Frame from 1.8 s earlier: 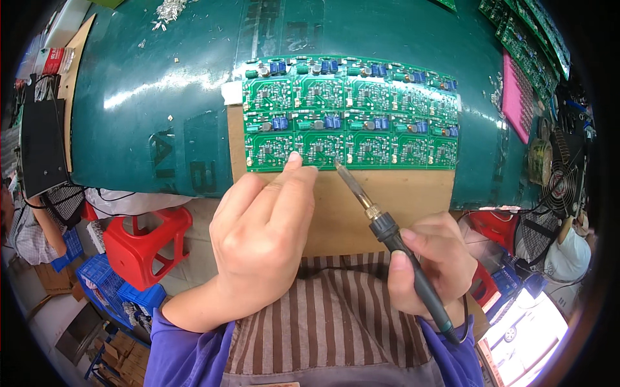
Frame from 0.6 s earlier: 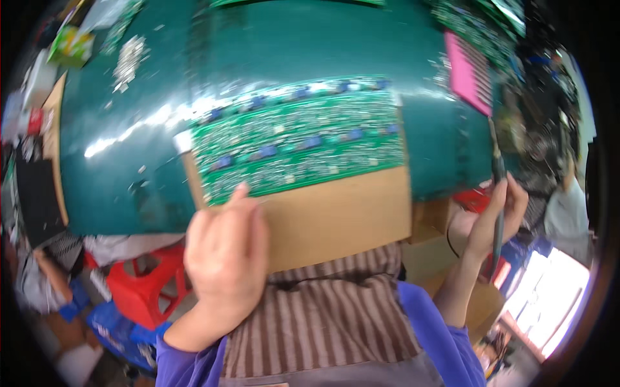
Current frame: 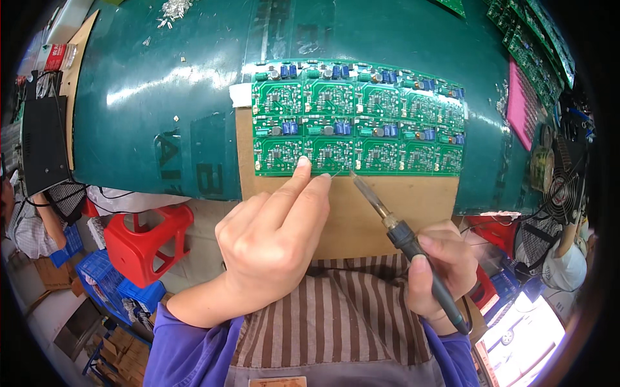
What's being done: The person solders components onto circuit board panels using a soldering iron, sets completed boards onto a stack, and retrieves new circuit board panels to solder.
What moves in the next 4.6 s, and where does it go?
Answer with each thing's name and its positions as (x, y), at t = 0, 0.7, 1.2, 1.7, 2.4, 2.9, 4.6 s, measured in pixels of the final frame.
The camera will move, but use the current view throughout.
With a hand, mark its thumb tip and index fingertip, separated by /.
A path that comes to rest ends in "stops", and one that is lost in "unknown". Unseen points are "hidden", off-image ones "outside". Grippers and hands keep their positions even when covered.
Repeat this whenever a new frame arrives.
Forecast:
soldering iron: (403, 237) (399, 235) (381, 243) (344, 233) (420, 84) hidden hidden
green circuit board panel: (356, 119) (356, 119) (360, 116) (346, 118) (351, 115) (535, 21) hidden
brown cardboard sheet: (349, 189) (349, 189) (353, 185) (337, 186) (351, 186) (360, 165) hidden
thin solder wire: (338, 173) (338, 174) (286, 176) (285, 173) hidden hidden hidden
left hand: (305, 191)/(316, 179) (309, 191)/(321, 174) (264, 199)/(270, 177) (266, 189)/(268, 178) (260, 190)/(263, 180) (231, 219)/(259, 175) unknown
right hand: (409, 256)/(424, 240) (407, 255)/(420, 238) (387, 265)/(401, 247) (354, 259)/(360, 244) (394, 181)/(420, 114) unknown

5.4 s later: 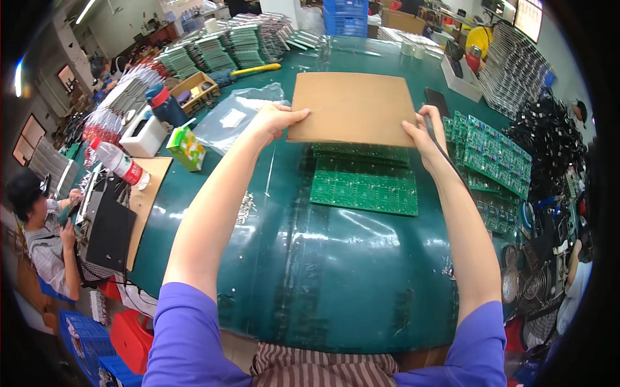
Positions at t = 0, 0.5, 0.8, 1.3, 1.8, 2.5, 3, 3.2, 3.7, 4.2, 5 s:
soldering iron: (428, 122) (426, 128) (423, 135) (426, 136) (452, 133) (445, 288) (425, 310) (422, 306) (440, 277) (406, 328) (377, 333)
green circuit board panel: (360, 149) (360, 149) (360, 152) (363, 155) (361, 205) (349, 293) (352, 294) (351, 297) (361, 280) (336, 290) (338, 291)
brown cardboard sheet: (353, 109) (360, 111) (360, 120) (363, 124) (354, 101) (348, 326) (345, 333) (341, 335) (349, 321) (333, 324) (333, 324)
thin solder wire: hidden hidden hidden hidden hidden (207, 313) hidden hidden hidden hidden (322, 351)
left hand: (310, 113)/(300, 121) (319, 110)/(306, 111) (324, 122)/(313, 121) (324, 126)/(312, 123) (294, 121)/(291, 109) (283, 312)/(285, 311) (278, 344)/(288, 323) (281, 347)/(289, 323) (301, 329)/(302, 311) (352, 367)/(368, 336) (305, 351)/(312, 348)
right hand: (404, 123)/(418, 112) (406, 126)/(418, 118) (403, 133)/(414, 125) (402, 137)/(413, 127) (421, 141)/(440, 121) (414, 314)/(434, 306) (414, 344)/(415, 332) (416, 334)/(410, 327) (433, 310)/(426, 297) (354, 354)/(390, 348) (331, 349)/(361, 354)

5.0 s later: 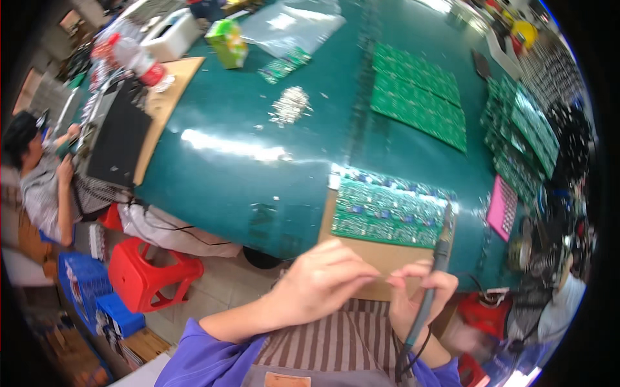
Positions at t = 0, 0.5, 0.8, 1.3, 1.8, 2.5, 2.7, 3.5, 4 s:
soldering iron: (440, 259) (418, 254) (395, 244) (387, 244) (392, 242) (412, 248) (411, 249) (419, 249) (419, 250)
thin solder wire: (382, 278) (351, 213) (350, 214) (353, 207) (358, 208) (380, 212) (382, 213) (385, 231) (385, 232)
left hand: (362, 277)/(373, 272) (337, 216)/(340, 209) (334, 219)/(338, 210) (338, 216)/(342, 209) (337, 215)/(345, 208) (360, 227)/(369, 214) (361, 228)/(371, 215) (365, 238)/(374, 230) (367, 242)/(376, 234)
right hand: (387, 276)/(423, 282) (419, 285)/(421, 253) (392, 262)/(404, 243) (389, 257)/(399, 243) (394, 257)/(405, 243) (417, 259)/(424, 248) (413, 261)/(420, 247) (421, 264)/(430, 247) (424, 264)/(433, 248)

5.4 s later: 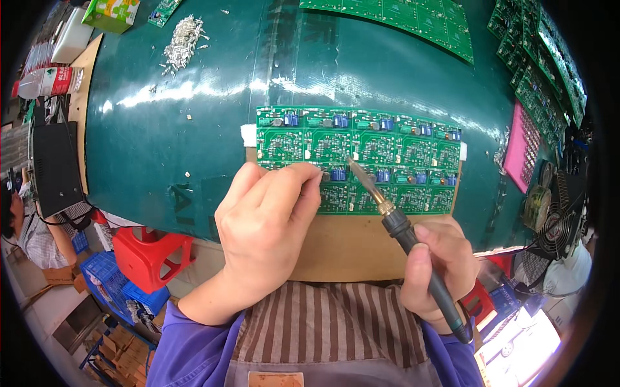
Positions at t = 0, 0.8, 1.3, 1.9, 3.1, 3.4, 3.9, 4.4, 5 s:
soldering iron: (398, 225) (436, 229) (425, 225) (460, 228) (481, 226) (479, 224) (502, 241) (522, 256) (460, 259)
thin solder wire: (332, 168) (372, 184) (377, 167) (416, 174) (446, 174) (443, 173) hidden hidden (432, 211)
left hand: (307, 182)/(310, 173) (342, 192)/(352, 184) (349, 185)/(362, 169) (384, 187)/(399, 176) (414, 192)/(429, 173) (415, 184)/(430, 172) (417, 182)/(428, 179) (409, 224)/(425, 218) (408, 215)/(417, 214)
right hand: (407, 248)/(419, 231) (444, 245)/(458, 233) (433, 242)/(443, 232) (468, 241)/(479, 230) (486, 238)/(495, 228) (485, 235)/(494, 228) (511, 252)/(518, 246) (522, 265)/(527, 259) (461, 269)/(471, 262)

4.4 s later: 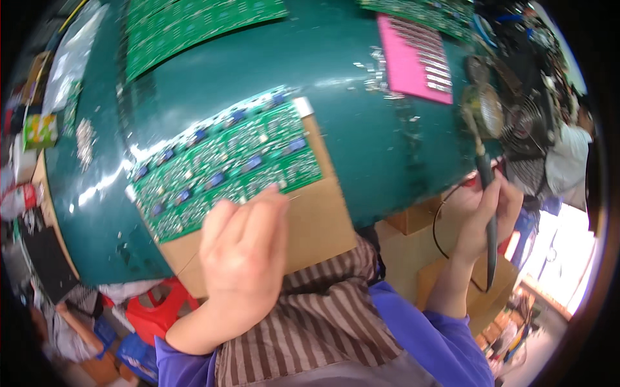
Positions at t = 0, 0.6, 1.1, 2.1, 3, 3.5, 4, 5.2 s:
soldering iron: (485, 174) (372, 220) (372, 220) (339, 240) (292, 251) (483, 203) (437, 179) (409, 212)
thin solder wire: hidden (301, 184) (306, 184) (272, 201) (237, 209) hidden hidden hidden
left hand: (276, 209)/(280, 198) (281, 199)/(281, 195) (282, 198)/(286, 186) (252, 225)/(252, 211) (229, 232)/(226, 220) (237, 225)/(233, 219) (235, 217)/(229, 213) (232, 225)/(226, 219)
right hand: (491, 185)/(494, 175) (382, 230)/(389, 218) (385, 232)/(393, 221) (351, 250)/(357, 237) (308, 262)/(308, 252) (485, 175)/(485, 167) (445, 171)/(446, 156) (418, 223)/(410, 186)

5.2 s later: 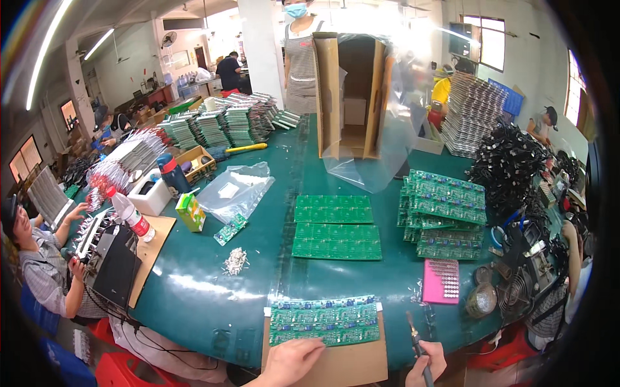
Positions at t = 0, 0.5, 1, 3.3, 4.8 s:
soldering iron: (420, 352) (415, 354) (412, 348) (393, 350) (335, 373)
left hand: (321, 352)/(319, 348) (212, 332)/(203, 331) unknown
right hand: (424, 354)/(423, 342) (419, 355)/(418, 342) (416, 352)/(415, 339) (401, 357)/(405, 345) (338, 382)/(342, 371)

